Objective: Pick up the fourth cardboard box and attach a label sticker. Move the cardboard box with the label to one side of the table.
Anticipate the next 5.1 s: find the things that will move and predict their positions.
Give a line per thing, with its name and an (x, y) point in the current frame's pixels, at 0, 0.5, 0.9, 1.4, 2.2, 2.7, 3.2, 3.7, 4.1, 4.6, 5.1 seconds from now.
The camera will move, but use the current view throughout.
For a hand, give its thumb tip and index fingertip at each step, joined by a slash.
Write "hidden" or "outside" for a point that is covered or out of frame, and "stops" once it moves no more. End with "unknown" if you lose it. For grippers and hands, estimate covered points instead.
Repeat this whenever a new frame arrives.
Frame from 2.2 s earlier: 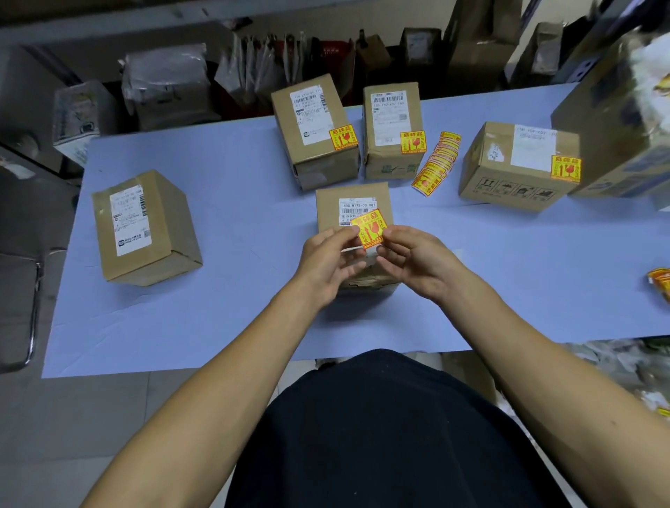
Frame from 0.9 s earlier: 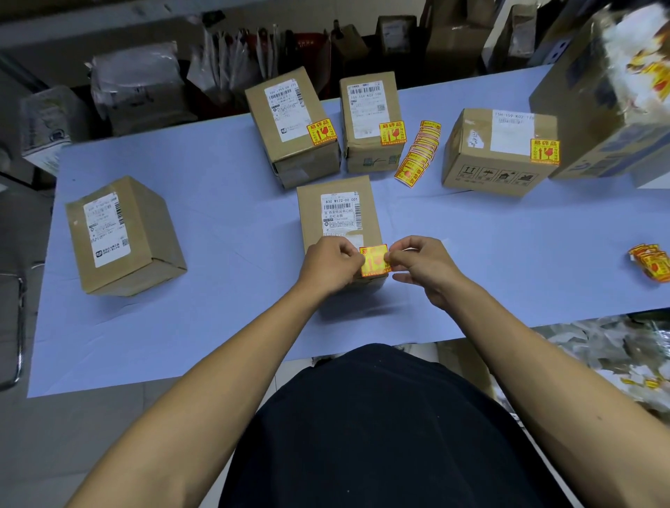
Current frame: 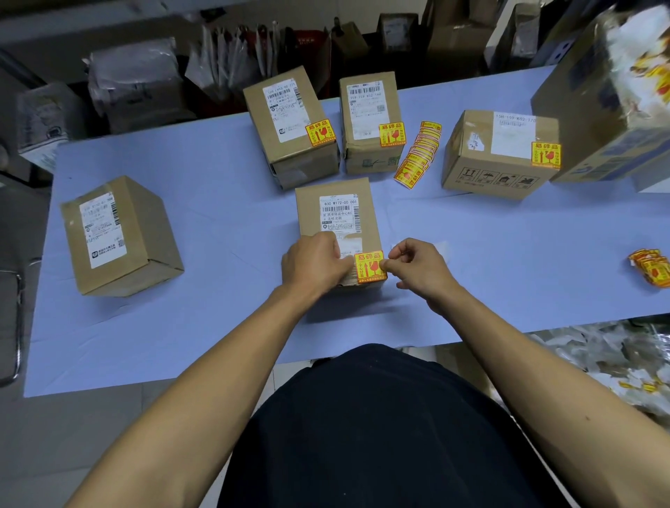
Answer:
cardboard box with shipping label and creased edge: (338, 230) (338, 230) (338, 234) (300, 253) (198, 162) (210, 156) stops
cardboard box with shipping label and taped end: (120, 236) (120, 236) (120, 236) (120, 236) (120, 236) (120, 236) (120, 236) (120, 236) (120, 236) (124, 244) (74, 204)
yellow and red fragile sticker: (370, 267) (231, 174) stops
left hand: (346, 256)/(331, 257) (339, 258)/(327, 224) (324, 229)/(315, 228) (282, 247)/(279, 242) (174, 154)/(183, 159) (183, 146)/(191, 153) (149, 163)/(139, 150) (113, 257)/(92, 234) (114, 266)/(92, 246) (86, 252)/(87, 242) (23, 215)/(18, 200)
right hand: (381, 261)/(390, 259) (353, 278)/(359, 251) (357, 222)/(372, 219) (314, 238)/(322, 236) (204, 142)/(220, 158) (218, 140)/(226, 151) (191, 151)/(198, 133) (134, 252)/(128, 226) (130, 265)/(127, 234) (120, 232)/(140, 212) (63, 189)/(90, 159)

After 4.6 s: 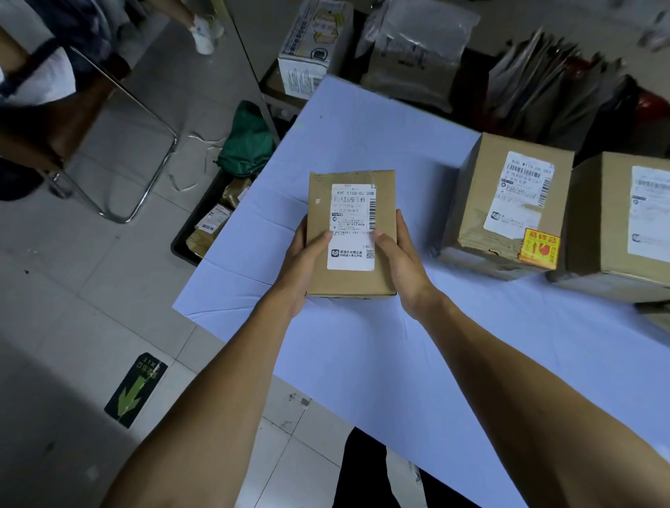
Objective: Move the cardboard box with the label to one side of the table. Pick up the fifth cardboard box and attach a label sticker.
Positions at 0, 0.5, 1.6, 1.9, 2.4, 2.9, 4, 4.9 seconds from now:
cardboard box with shipping label and taped end: (352, 234) (390, 201) outside (642, 431) (656, 428) stops
left hand: (332, 233)/(329, 216) (363, 201)/(358, 173) outside (655, 427)/(626, 390) outside outside outside outside
right hand: (374, 231)/(390, 212) (430, 202)/(448, 164) outside outside outside outside outside outside

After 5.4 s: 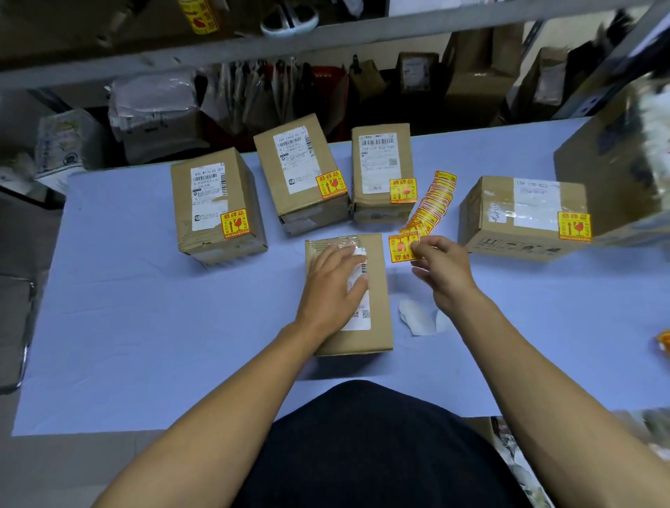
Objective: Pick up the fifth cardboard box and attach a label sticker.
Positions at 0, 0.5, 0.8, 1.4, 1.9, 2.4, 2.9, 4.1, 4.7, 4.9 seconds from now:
yellow and red fragile sticker: (404, 247) (351, 286) (329, 295) (325, 296) (351, 288) (372, 311) (356, 313) (356, 334) (378, 340) (379, 342)
white sticker backing paper: hidden hidden hidden hidden hidden (386, 307) (419, 328) hidden hidden hidden
left hand: (364, 274)/(362, 252) (353, 273)/(353, 266) (351, 290)/(346, 272) (348, 293)/(343, 272) (357, 290)/(347, 286) (359, 307)/(365, 315) (333, 307)/(337, 311) (335, 309)/(341, 309) (368, 329)/(368, 332) (364, 330)/(364, 331)
right hand: (412, 243)/(414, 244) (374, 289)/(371, 291) (358, 295)/(352, 302) (355, 300)/(346, 310) (364, 294)/(356, 303) (390, 312)/(382, 321) (431, 337)/(426, 346) (369, 328)/(368, 327) (391, 329)/(392, 319) (390, 332)/(393, 334)

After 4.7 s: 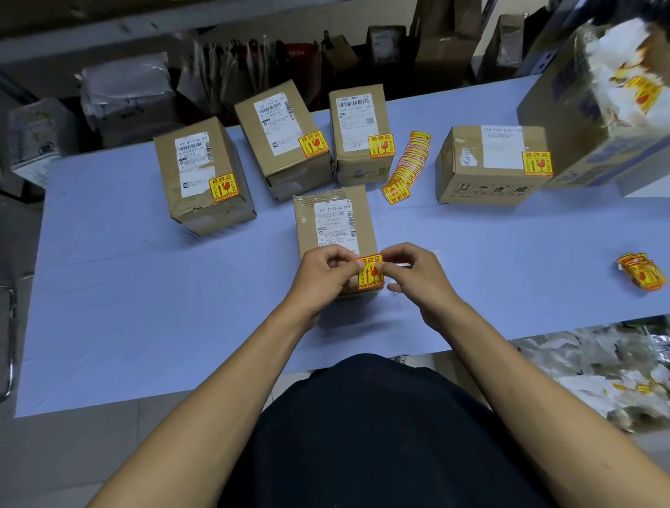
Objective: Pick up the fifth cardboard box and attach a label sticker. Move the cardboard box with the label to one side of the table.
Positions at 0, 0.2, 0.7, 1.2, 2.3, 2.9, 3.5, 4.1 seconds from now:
cardboard box with shipping label and taped end: (336, 239) (336, 239) (336, 239) (336, 239) (336, 239) (334, 239) (313, 252) (146, 299)
left hand: (359, 264)/(358, 265) (355, 267)/(355, 267) (352, 265)/(355, 267) (349, 263)/(356, 267) (345, 263)/(336, 234) (332, 259)/(300, 228) (308, 259)/(293, 247) (150, 301)/(138, 292)
right hand: (379, 264)/(379, 255) (379, 268)/(382, 268) (374, 271)/(388, 267) (378, 270)/(392, 269) (369, 252)/(376, 257) (360, 247)/(381, 233) (330, 252)/(335, 246) (169, 293)/(188, 281)

